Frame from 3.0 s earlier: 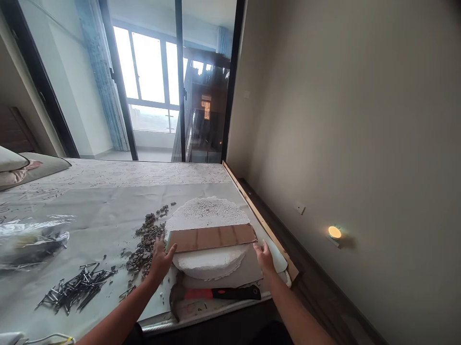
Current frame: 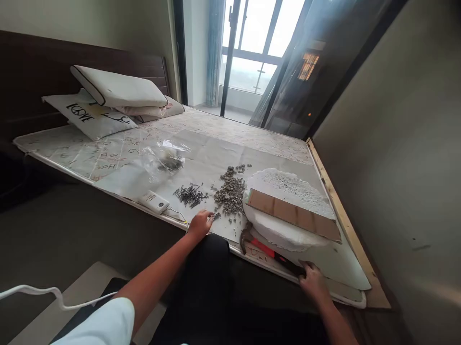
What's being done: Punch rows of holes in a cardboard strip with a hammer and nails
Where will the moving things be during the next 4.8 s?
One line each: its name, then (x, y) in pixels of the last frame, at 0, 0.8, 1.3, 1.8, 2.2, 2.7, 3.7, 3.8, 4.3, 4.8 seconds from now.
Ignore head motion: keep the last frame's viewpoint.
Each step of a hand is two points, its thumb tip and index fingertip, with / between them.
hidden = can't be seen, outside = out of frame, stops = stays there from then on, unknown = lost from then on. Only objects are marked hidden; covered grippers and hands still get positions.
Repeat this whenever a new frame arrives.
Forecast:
red and black claw hammer: (274, 255) (279, 242) (280, 245) (306, 234) (310, 211) (303, 200) (282, 183) (276, 189) (276, 193) (283, 187)
metal nail: (215, 215) (217, 203) (255, 178) (258, 180) (256, 183) (257, 185) stops
left hand: (212, 220)/(215, 219) (214, 205)/(214, 208) (257, 178)/(255, 182) (260, 179)/(258, 182) (258, 182)/(257, 184) (258, 183)/(256, 187) (258, 186)/(258, 187) stops
right hand: (302, 276)/(299, 263) (308, 268)/(301, 258) (301, 272)/(294, 263) (297, 279)/(306, 287) (306, 247)/(314, 263) (300, 231)/(310, 241) (281, 209)/(292, 213) (279, 216)/(290, 218) (279, 220)/(288, 221) (282, 215)/(292, 218)

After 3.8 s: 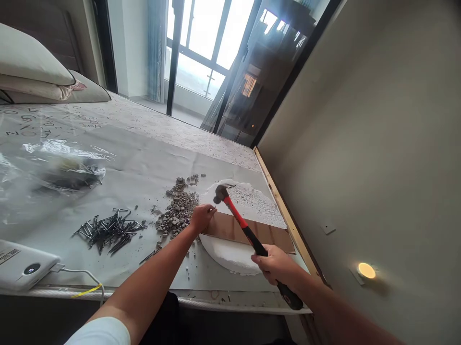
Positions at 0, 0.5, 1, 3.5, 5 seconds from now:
red and black claw hammer: (249, 235) (248, 239) (256, 229) (243, 253) hidden
metal nail: (215, 211) (215, 212) (216, 211) (205, 206) hidden
left hand: (216, 210)/(216, 212) (216, 210)/(216, 214) (216, 211)/(216, 214) (207, 204)/(207, 207) unknown
right hand: (248, 259)/(261, 258) (248, 263)/(259, 262) (252, 256)/(263, 257) (245, 282)/(256, 284) unknown

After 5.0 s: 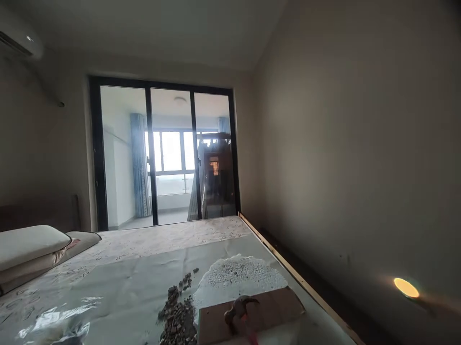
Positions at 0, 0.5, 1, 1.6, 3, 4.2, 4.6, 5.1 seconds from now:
red and black claw hammer: hidden hidden outside outside outside (244, 325) (245, 310) (248, 310)
metal nail: hidden hidden (210, 299) (217, 302) (222, 305) (223, 311) stops

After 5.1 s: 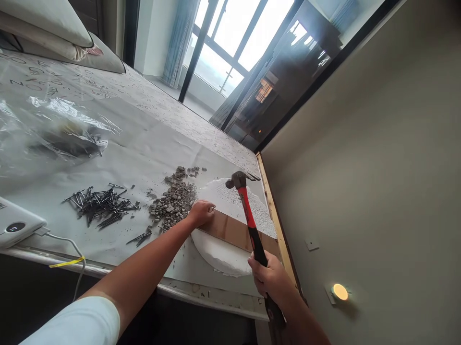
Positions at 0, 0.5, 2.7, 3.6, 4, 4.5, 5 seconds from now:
red and black claw hammer: (254, 236) (246, 244) (254, 283) (248, 279) (247, 279) (252, 278) (251, 278)
metal nail: (214, 208) (201, 197) (200, 202) (220, 194) (222, 205) (221, 208) (222, 203)
left hand: (212, 210)/(214, 210) (199, 197)/(203, 200) (195, 197)/(199, 194) (224, 197)/(221, 203) (226, 205)/(215, 212) (225, 208)/(216, 215) (226, 208)/(222, 212)
right hand: (245, 258)/(252, 265) (239, 268)/(247, 275) (248, 317)/(246, 320) (247, 313)/(241, 324) (247, 314)/(240, 324) (254, 313)/(244, 321) (250, 313)/(244, 322)

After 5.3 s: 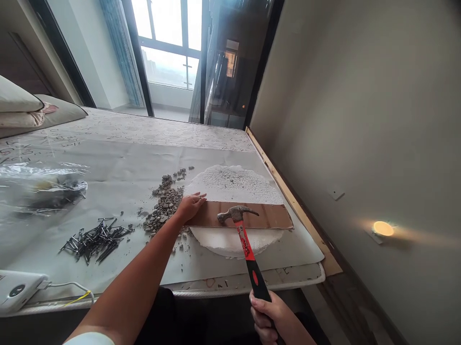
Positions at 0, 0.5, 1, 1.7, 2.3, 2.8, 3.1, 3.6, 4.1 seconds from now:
red and black claw hammer: (251, 260) (250, 260) (248, 231) (231, 222) (230, 225) (229, 232) (228, 241) (246, 278) (250, 278)
metal nail: (204, 198) (205, 199) (204, 201) (203, 202) (204, 201) (194, 196) (177, 198) (138, 241) hidden
left hand: (207, 200)/(208, 203) (208, 201)/(209, 206) (205, 203)/(208, 207) (204, 207)/(208, 208) (205, 208)/(209, 207) (190, 200)/(199, 192) (175, 200)/(181, 195) (149, 246)/(135, 251) (146, 247)/(133, 250)
right hand: (252, 298)/(257, 307) (251, 296)/(254, 305) (245, 261)/(259, 267) (227, 250)/(242, 251) (227, 254)/(241, 257) (224, 257)/(239, 259) (221, 265)/(236, 264) (247, 328)/(263, 339) (245, 318)/(258, 322)

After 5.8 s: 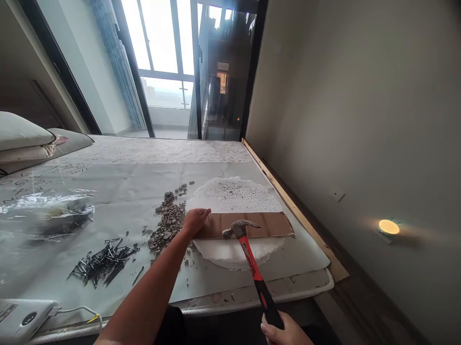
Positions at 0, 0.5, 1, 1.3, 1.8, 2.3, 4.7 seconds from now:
red and black claw hammer: hidden (257, 255) (237, 236) (237, 226) (229, 245) (235, 237) (254, 292)
left hand: (210, 209)/(206, 221) (210, 214)/(209, 221) (211, 215)/(209, 221) (211, 215)/(210, 222) (211, 216)/(209, 222) (209, 219)/(210, 220) unknown

